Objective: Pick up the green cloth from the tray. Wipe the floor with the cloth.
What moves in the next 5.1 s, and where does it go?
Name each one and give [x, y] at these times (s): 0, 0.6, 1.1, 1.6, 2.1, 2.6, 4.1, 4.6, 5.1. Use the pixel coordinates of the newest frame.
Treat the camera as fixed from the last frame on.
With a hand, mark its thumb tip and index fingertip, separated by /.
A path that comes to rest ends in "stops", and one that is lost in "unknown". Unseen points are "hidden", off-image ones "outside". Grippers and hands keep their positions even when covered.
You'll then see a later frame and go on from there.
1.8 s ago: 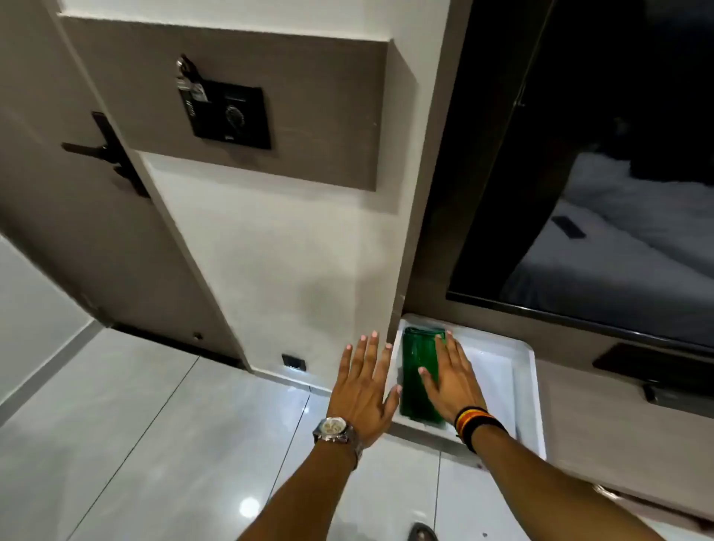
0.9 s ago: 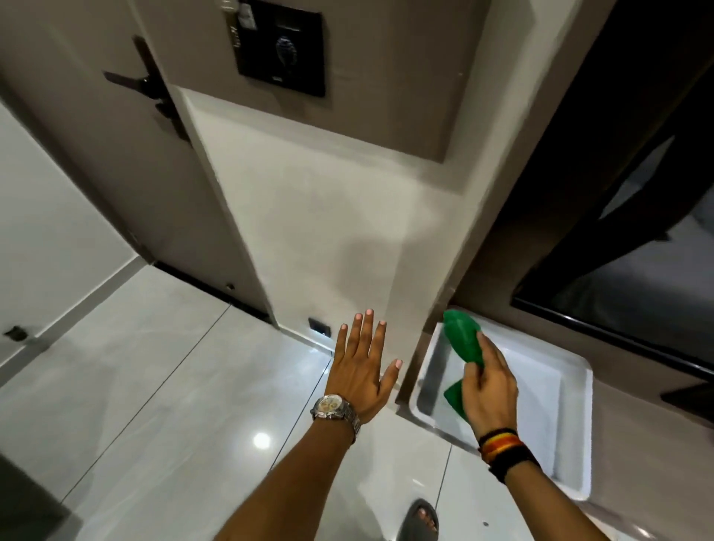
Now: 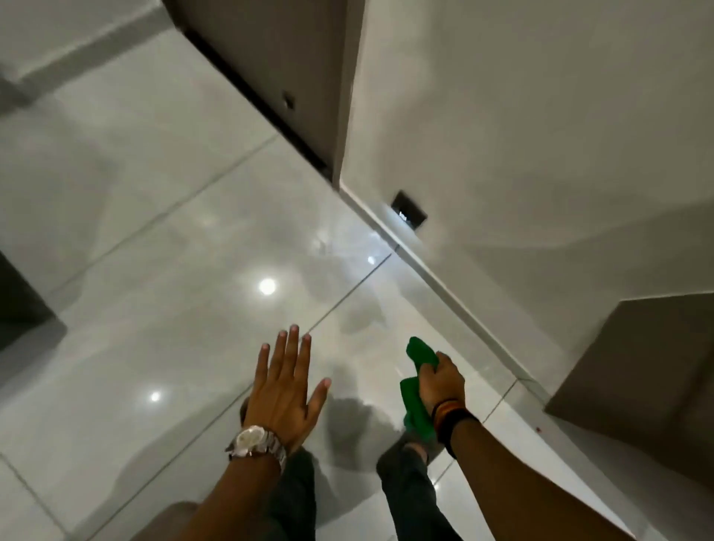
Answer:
green cloth: [417, 385] [402, 322] [433, 319] [376, 257] [376, 253] [353, 233] [383, 280] [338, 219] [336, 217]
left hand: [328, 374]/[307, 337] [343, 310]/[334, 286] [340, 284]/[333, 262] stops
right hand: [431, 368]/[435, 357] [402, 344]/[405, 321] [430, 327]/[438, 311] [373, 261]/[377, 246] [373, 257]/[376, 241] [359, 240]/[348, 224] [381, 287]/[383, 267] [333, 219]/[335, 201] [331, 219]/[328, 202]

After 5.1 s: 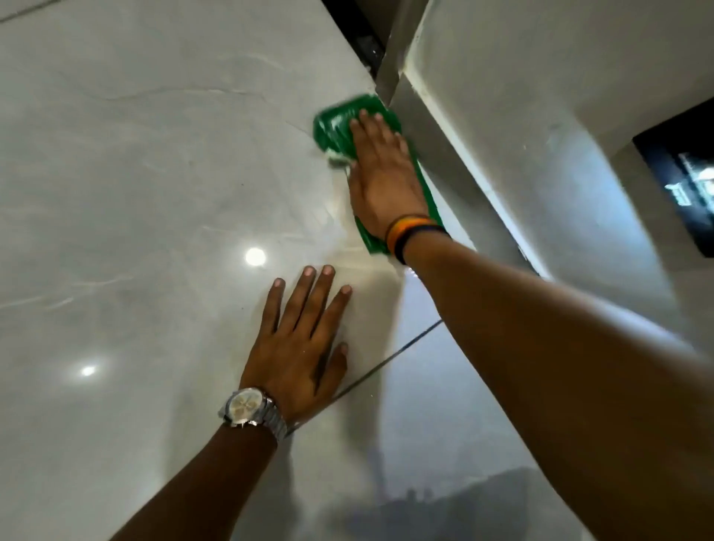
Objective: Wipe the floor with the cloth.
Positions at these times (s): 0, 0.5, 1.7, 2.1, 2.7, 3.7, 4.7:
green cloth: [370, 165] [444, 272] [507, 379] [414, 221] [364, 231] [480, 330] [388, 178]
right hand: [357, 169]/[357, 123] [429, 271]/[444, 230] [486, 382]/[502, 343] [399, 222]/[418, 181] [343, 239]/[338, 198] [466, 336]/[472, 297] [385, 180]/[382, 135]

